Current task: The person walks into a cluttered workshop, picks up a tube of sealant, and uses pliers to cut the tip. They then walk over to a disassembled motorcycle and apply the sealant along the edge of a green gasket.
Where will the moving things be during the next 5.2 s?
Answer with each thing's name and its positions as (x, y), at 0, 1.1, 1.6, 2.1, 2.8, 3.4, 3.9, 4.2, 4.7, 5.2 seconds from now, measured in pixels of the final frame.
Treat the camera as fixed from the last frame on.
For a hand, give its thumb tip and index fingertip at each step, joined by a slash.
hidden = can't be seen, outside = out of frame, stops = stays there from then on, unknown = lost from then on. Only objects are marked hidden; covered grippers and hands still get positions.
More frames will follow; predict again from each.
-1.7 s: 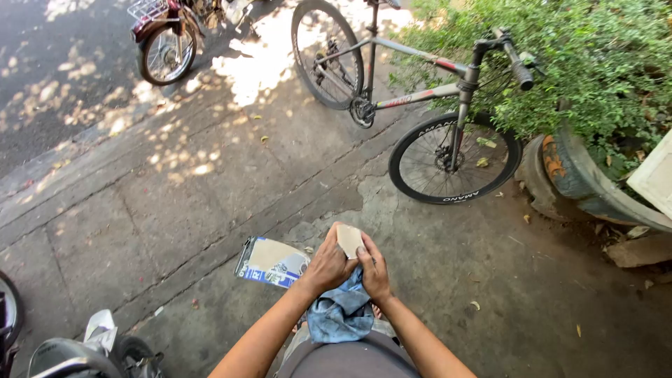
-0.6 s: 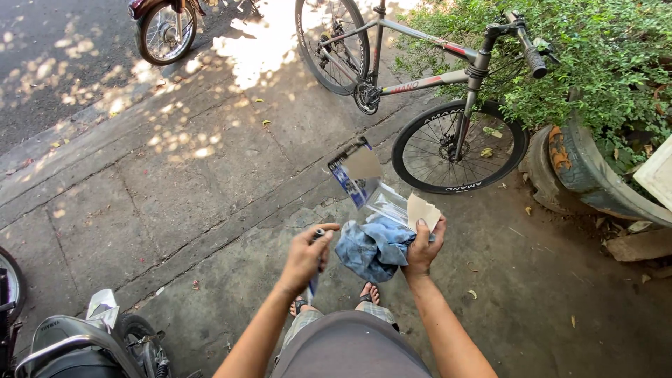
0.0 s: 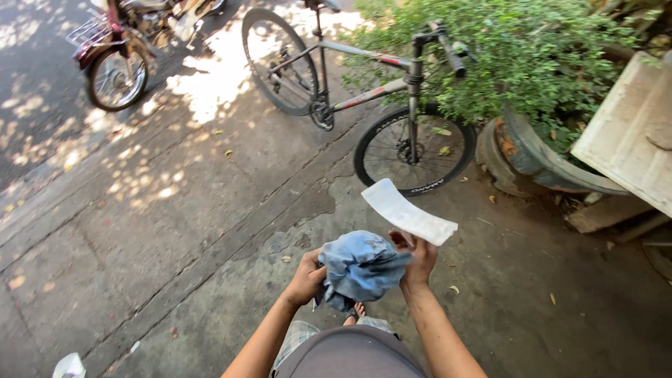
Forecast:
blue cloth rag: (360, 268) (299, 242) (353, 271) outside outside outside outside outside outside outside
sealant tube: (317, 296) hidden hidden outside outside outside outside outside outside outside
cardboard and plastic blister package: (410, 213) outside (439, 17) hidden hidden hidden hidden hidden hidden hidden
left hand: (335, 267)/(343, 258) (274, 247)/(279, 236) (340, 263)/(351, 253) outside outside outside outside outside outside outside
right hand: (421, 230)/(413, 222) (467, 8)/(461, 15) (368, 257)/(376, 217) outside outside outside outside outside outside outside

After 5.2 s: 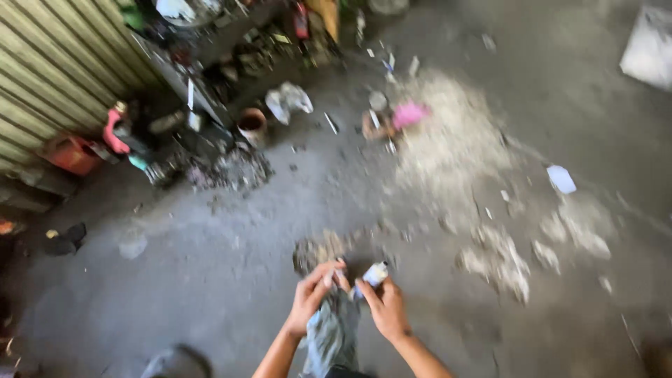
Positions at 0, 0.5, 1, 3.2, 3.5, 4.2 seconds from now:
blue cloth rag: (332, 331) (347, 216) (338, 159) hidden hidden (332, 157)
sealant tube: (371, 278) (355, 181) (352, 138) hidden hidden (301, 136)
metal cutting shears: hidden hidden hidden (293, 13) (288, 1) (359, 97)
left hand: (330, 274)/(337, 273) (361, 188)/(365, 189) (345, 129)/(353, 133) unknown
right hand: (360, 281)/(365, 283) (359, 199)/(356, 187) (354, 147)/(357, 147) (310, 16)/(303, 13) outside (365, 115)/(361, 122)

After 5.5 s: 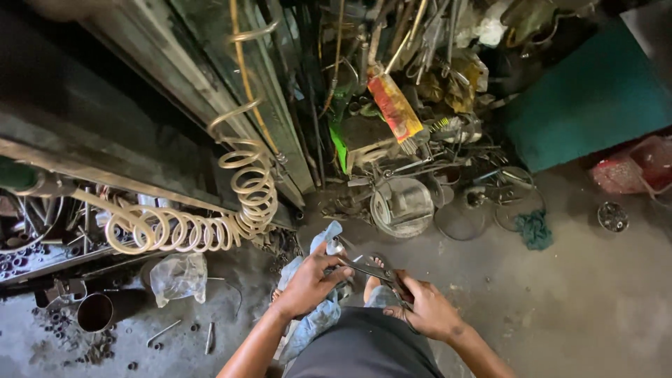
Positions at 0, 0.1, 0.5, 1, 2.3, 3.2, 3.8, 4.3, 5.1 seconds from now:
blue cloth rag: (313, 310) (313, 309) (313, 308) (309, 314) (329, 270) (311, 272) (311, 273) (309, 271) (314, 283)
sealant tube: (334, 250) (335, 249) (332, 249) (328, 253) (312, 261) (315, 263) (314, 263) (313, 260) (307, 254)
metal cutting shears: (376, 273) (376, 273) (371, 271) (368, 273) (369, 284) (358, 284) (357, 284) (356, 281) (407, 225)
left hand: (350, 272)/(347, 269) (351, 273)/(348, 268) (348, 278)/(345, 270) (343, 280)/(337, 272) (335, 287)/(337, 275) (331, 287)/(334, 276) (328, 286)/(332, 278) (326, 283)/(331, 274) (325, 275)/(327, 265)
right hand: (383, 312)/(393, 274) (383, 309)/(391, 272) (381, 305)/(388, 257) (377, 303)/(388, 261) (381, 296)/(388, 270) (373, 298)/(384, 271) (372, 298)/(382, 271) (371, 295)/(376, 265) (386, 253)/(393, 234)

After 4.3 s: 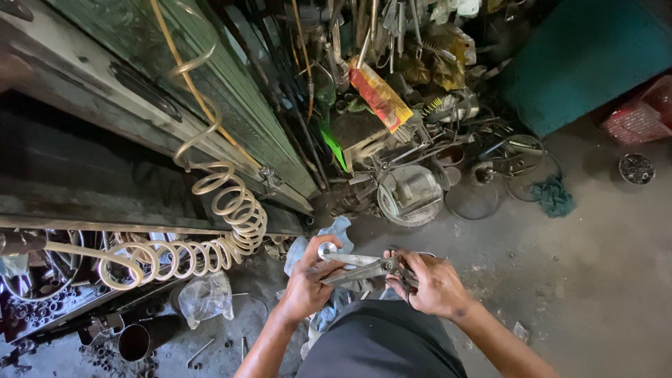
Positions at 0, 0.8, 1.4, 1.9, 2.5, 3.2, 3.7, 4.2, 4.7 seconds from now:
blue cloth rag: (323, 262) (331, 274) (346, 271) (362, 254) (354, 260) (362, 263) (364, 332) (337, 337) (340, 337)
sealant tube: (327, 251) (321, 245) (325, 258) (336, 264) (325, 271) (324, 248) (322, 284) (325, 280) (316, 285)
metal cutting shears: (373, 269) (422, 208) (474, 139) (421, 70) (438, 22) hidden hidden hidden hidden
left hand: (342, 272)/(346, 264) (341, 265)/(342, 255) (346, 274)/(344, 265) (359, 273)/(356, 266) (347, 270)/(342, 266) (352, 245)/(346, 241) (348, 276)/(340, 272) (352, 275)/(348, 272) (337, 271)/(336, 275)
right hand: (389, 282)/(392, 252) (402, 238)/(408, 219) (433, 155)/(427, 165) (426, 44)/(418, 31) (438, 8)/outside (377, 70)/(374, 64) (323, 283)/(321, 271) (329, 277)/(321, 271) (319, 279)/(310, 275)

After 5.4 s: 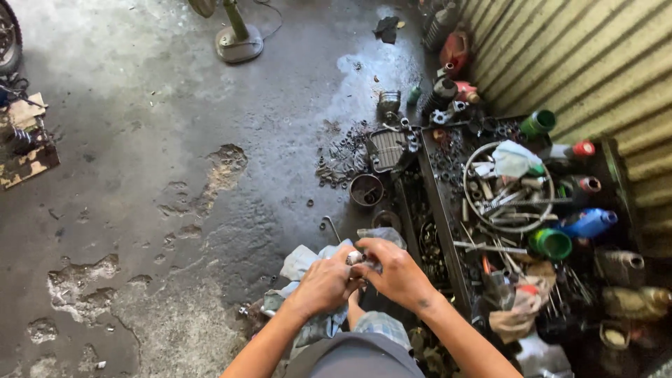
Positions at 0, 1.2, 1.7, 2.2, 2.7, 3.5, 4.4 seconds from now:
blue cloth rag: (302, 283) (290, 234) (307, 233) (309, 237) (315, 235) (300, 238) (302, 228)
sealant tube: (354, 258) (339, 217) (333, 197) (334, 185) (337, 198) (329, 207) (331, 199)
clear plastic nozzle: hidden (287, 185) (327, 180) (329, 175) (331, 185) (330, 189) (332, 183)
left hand: (364, 284)/(359, 278) (291, 197)/(295, 204) (321, 186)/(326, 196) (325, 177)/(330, 187) (331, 190)/(332, 201) (326, 190)/(328, 200) (326, 185)/(327, 191)
right hand: (360, 264)/(359, 250) (354, 206)/(339, 208) (346, 196)/(341, 196) (348, 179)/(348, 181) (372, 169)/(365, 172) (351, 196)/(351, 181) (347, 209)/(350, 199)

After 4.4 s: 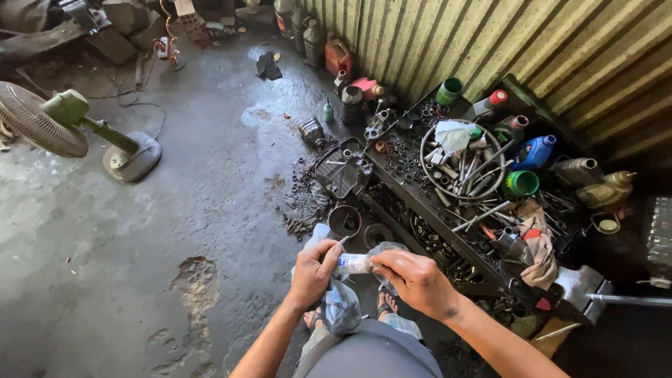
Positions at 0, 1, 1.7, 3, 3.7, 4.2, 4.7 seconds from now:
blue cloth rag: (338, 305) (351, 295) (354, 310) (346, 305) (344, 309) (336, 314) (330, 317)
sealant tube: (353, 264) (352, 262) (345, 269) (368, 271) (365, 270) (364, 275) (362, 276)
left hand: (338, 249)/(342, 252) (333, 253)/(337, 253) (330, 253)/(339, 259) (337, 249)/(343, 246) (348, 258)/(352, 249) (347, 262)/(351, 250) (343, 263)/(351, 247)
right hand: (378, 271)/(376, 260) (365, 253)/(376, 262) (373, 256)/(365, 258) (360, 282)/(368, 273) (357, 283)/(365, 276) (356, 285)/(364, 279) (353, 286)/(358, 279)

